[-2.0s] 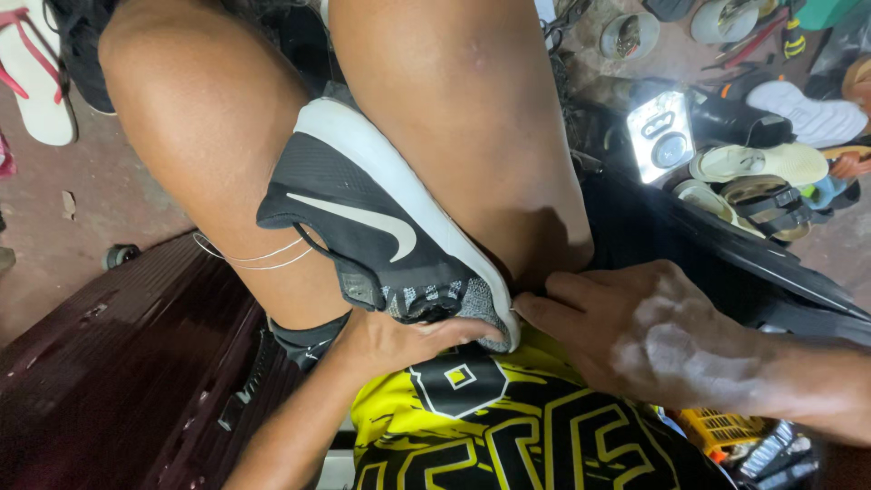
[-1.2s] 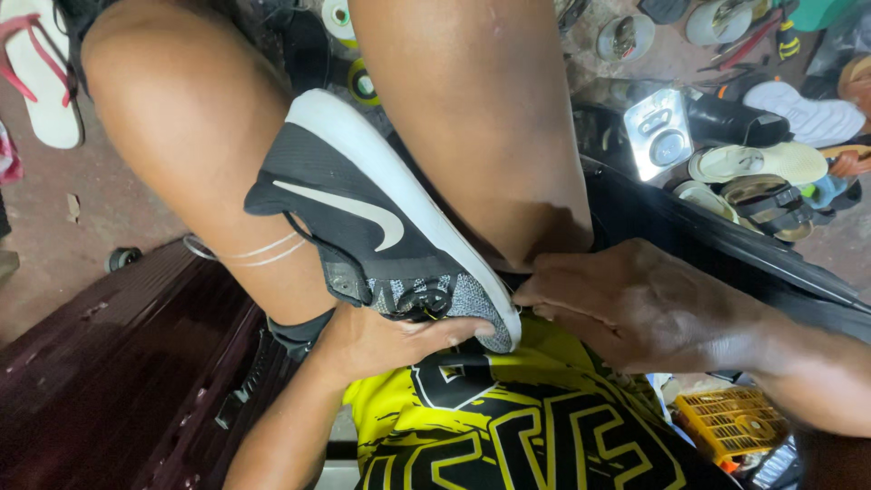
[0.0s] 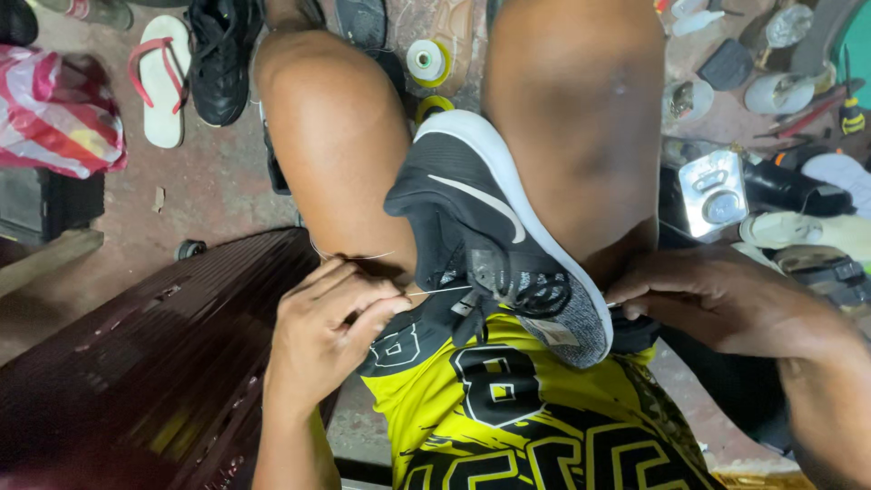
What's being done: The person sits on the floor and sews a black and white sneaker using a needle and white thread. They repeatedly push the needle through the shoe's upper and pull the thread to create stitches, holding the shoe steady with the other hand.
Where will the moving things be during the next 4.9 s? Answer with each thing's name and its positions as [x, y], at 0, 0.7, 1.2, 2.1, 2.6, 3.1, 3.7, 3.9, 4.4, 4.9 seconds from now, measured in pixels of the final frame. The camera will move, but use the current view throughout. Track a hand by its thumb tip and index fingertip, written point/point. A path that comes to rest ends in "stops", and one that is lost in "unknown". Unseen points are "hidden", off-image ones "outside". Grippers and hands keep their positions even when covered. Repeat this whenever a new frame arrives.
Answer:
black and white sneaker: [497, 238] [469, 245] [460, 253] [451, 265] [446, 264] [465, 255] stops
sewing needle (awl): [615, 306] [595, 316] hidden hidden [596, 312] hidden hidden hidden [630, 320] hidden
white thread: [422, 293] [355, 256] [367, 251] hidden hidden [586, 300] [627, 299] [595, 310] [589, 344] [590, 328]
left hand: [402, 304]/[392, 294] [436, 296]/[441, 284] [476, 278]/[483, 263] [466, 301]/[480, 277] [449, 302]/[462, 273] [438, 313]/[459, 284] [636, 313]/[638, 292] [587, 314]/[585, 299] [555, 333]/[592, 281] [614, 397]/[641, 265]
right hand: [642, 313]/[610, 297] [620, 322]/[601, 307] [631, 337]/[585, 305] [632, 360]/[599, 318] [593, 330]/[629, 324] [636, 311]/[693, 321] [629, 328]/[668, 319] [616, 366]/[603, 317] [641, 370]/[644, 371] [599, 322]/[605, 312]

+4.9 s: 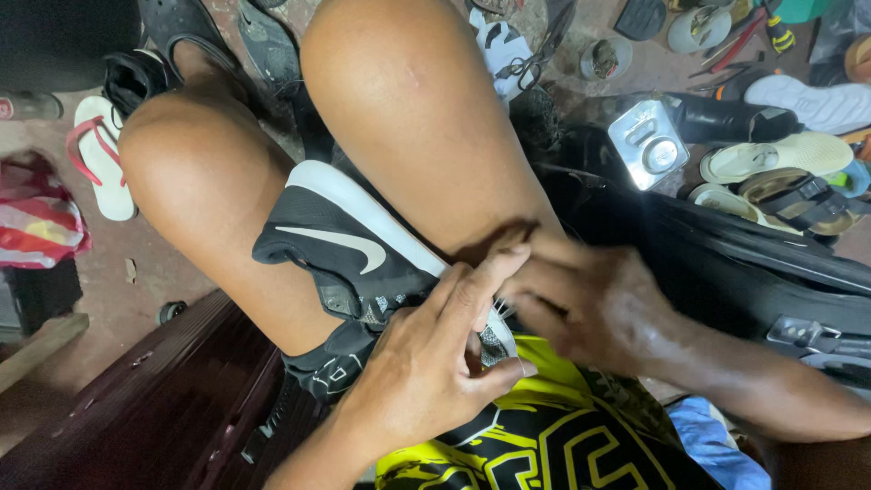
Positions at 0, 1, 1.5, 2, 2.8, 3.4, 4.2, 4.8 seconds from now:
black and white sneaker: [367, 259] [386, 262] [377, 263] [379, 262] [379, 258] [376, 272] [374, 250] [390, 259]
sewing needle (awl): hidden hidden [526, 294] [521, 282] [547, 253] [574, 223] [499, 234] [505, 251]
white thread: [501, 308] [535, 283] [316, 296] [306, 302] [258, 301] [256, 306] [528, 207] [270, 302]
left hand: [531, 373]/[516, 237] [307, 311]/[312, 302] [296, 300]/[269, 354] [261, 309]/[276, 293] [364, 310]/[365, 306] [361, 330]/[371, 298] [361, 329]/[360, 317] [417, 339]/[426, 257]
right hand: [518, 299]/[522, 287] [621, 287]/[560, 244] [483, 339]/[481, 287] [489, 334]/[482, 282] [507, 351]/[498, 280] [556, 263]/[564, 290] [470, 256]/[502, 273] [475, 277]/[494, 290]

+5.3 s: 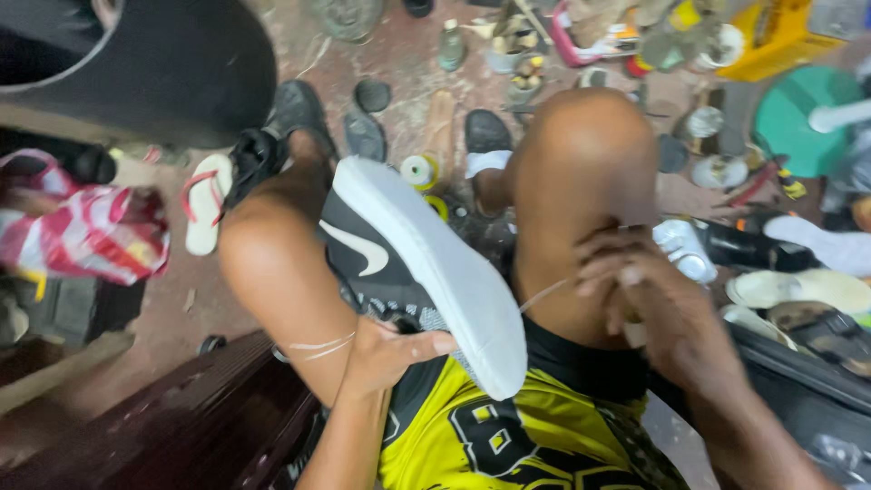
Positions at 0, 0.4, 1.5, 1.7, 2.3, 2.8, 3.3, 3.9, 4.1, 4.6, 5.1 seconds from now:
black and white sneaker: [422, 272] [415, 271] [439, 293] [451, 310] [440, 314] [434, 297] [436, 304] [441, 299] [442, 297] [491, 295] [489, 291]
sewing needle (awl): hidden hidden [533, 366] [547, 380] [543, 357] [529, 342] [534, 338] hidden hidden hidden hidden
white thread: [544, 293] [550, 275] [550, 275] [550, 275] [550, 275] [550, 275] [550, 275] [550, 275] [550, 275] [550, 275] [420, 352]
left hand: [449, 346]/[438, 279] [456, 356]/[435, 274] [500, 384]/[493, 340] [516, 410]/[505, 359] [513, 412]/[503, 378] [513, 389]/[496, 362] [512, 395]/[494, 362] [519, 384]/[495, 348] [525, 378]/[503, 347] [281, 302]/[263, 298] [375, 350]/[372, 353]
right hand: [628, 266]/[593, 266] [564, 375]/[537, 342] [590, 385]/[544, 353] [592, 389]/[553, 370] [600, 411]/[548, 362] [573, 388]/[541, 359] [569, 366]/[549, 344] [571, 379]/[544, 347] [571, 373]/[554, 353] [620, 342]/[592, 329] [609, 343]/[584, 332]

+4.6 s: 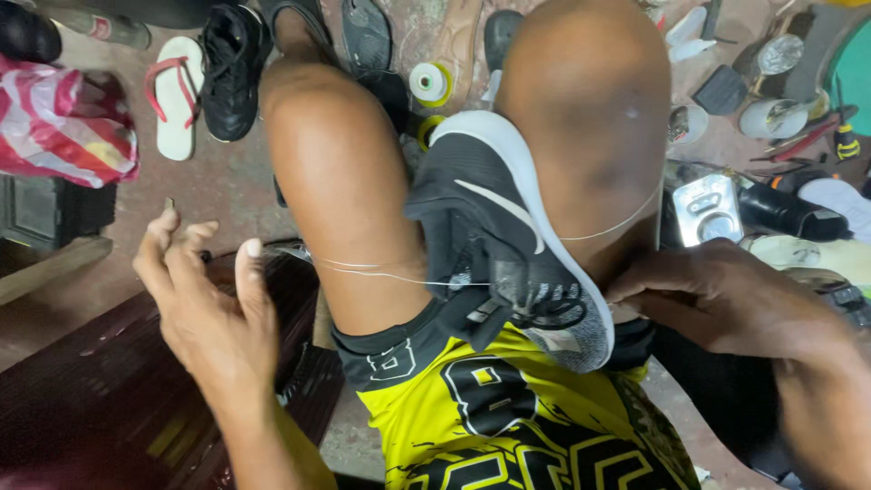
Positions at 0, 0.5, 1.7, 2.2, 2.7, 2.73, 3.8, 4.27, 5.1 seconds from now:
black and white sneaker: [504, 245] [503, 242] [450, 269] [449, 269] [442, 269] [443, 269] [501, 256] [480, 250] [483, 255]
white thread: [388, 274] [424, 312] [574, 222] [571, 222] [577, 219] [577, 218] [607, 221] [573, 255] [575, 286]
left hand: [257, 246]/[235, 239] [371, 314]/[368, 316] [469, 307]/[477, 272] [464, 319]/[475, 283] [448, 321]/[457, 289] [449, 321]/[458, 290] [600, 329]/[607, 318] [554, 339]/[590, 285] [617, 389]/[622, 254]
right hand: [642, 313]/[613, 296] [632, 315]/[605, 300] [620, 387]/[590, 318] [595, 380]/[602, 328] [588, 348]/[633, 329] [591, 345]/[639, 329] [622, 427]/[605, 348] [614, 364]/[621, 365] [740, 277]/[739, 265]

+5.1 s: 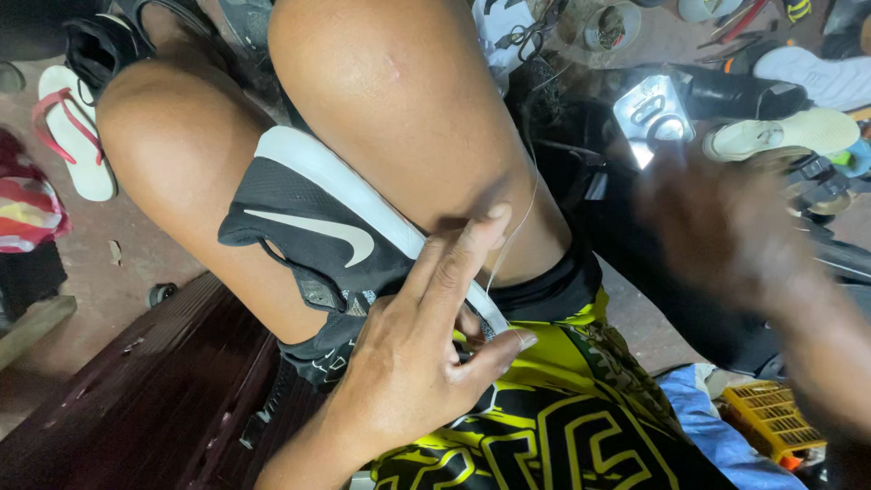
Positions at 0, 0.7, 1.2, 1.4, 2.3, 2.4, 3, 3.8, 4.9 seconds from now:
black and white sneaker: [347, 241] [362, 246] [356, 242] [355, 246] [361, 246] [362, 246] [359, 253] [357, 234] [352, 269]
sewing needle (awl): hidden hidden hidden [509, 285] hidden hidden [538, 231] [480, 212] [469, 325]
white thread: [514, 231] [520, 283] [259, 282] [247, 289] [502, 285] [499, 297] [528, 209] [530, 220] [530, 220]
left hand: [528, 345]/[494, 202] [353, 310]/[344, 306] [202, 282]/[190, 347] [149, 269]/[144, 308] [350, 298]/[354, 287] [355, 294]/[355, 293] [363, 324]/[359, 283] [340, 321]/[340, 271] [434, 359]/[417, 320]
right hand: [668, 183]/[664, 171] [501, 349]/[485, 261] [462, 332]/[459, 271] [466, 328]/[460, 268] [513, 359]/[488, 249] [501, 337]/[496, 278] [525, 256]/[523, 285] [452, 236]/[485, 256] [522, 337]/[471, 324]

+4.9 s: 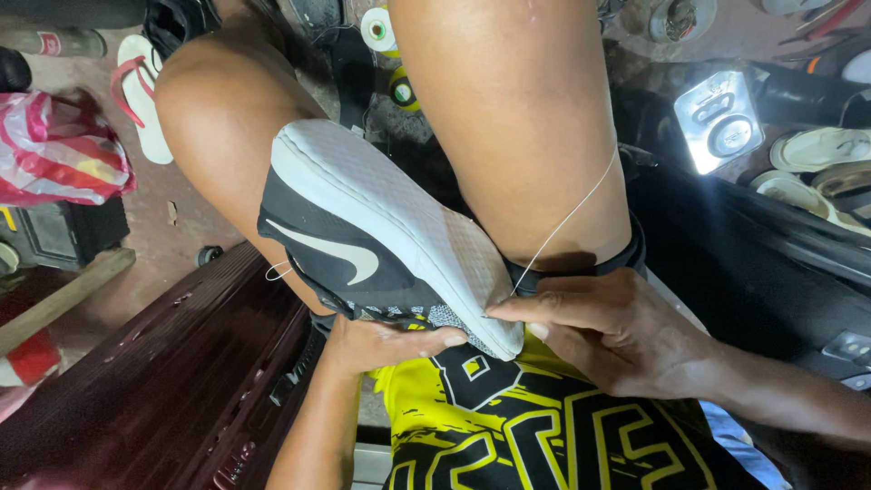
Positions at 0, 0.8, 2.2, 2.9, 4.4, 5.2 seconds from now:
black and white sneaker: [385, 245] [390, 236] [391, 221] [452, 199] [432, 212] [431, 218]
sewing needle (awl): [493, 310] [504, 293] hidden hidden hidden hidden
white thread: [565, 222] [565, 222] [565, 222] [335, 215] hidden [582, 172]
left hand: [456, 340]/[443, 301] [469, 338]/[454, 294] [468, 312]/[445, 263] [181, 255]/[159, 219] [415, 228]/[414, 221] [432, 239]/[447, 212]
right hand: [544, 328]/[495, 310] [564, 324]/[513, 279] [537, 289]/[514, 270] [585, 249]/[551, 233] [568, 237]/[536, 229] [554, 269]/[524, 242]

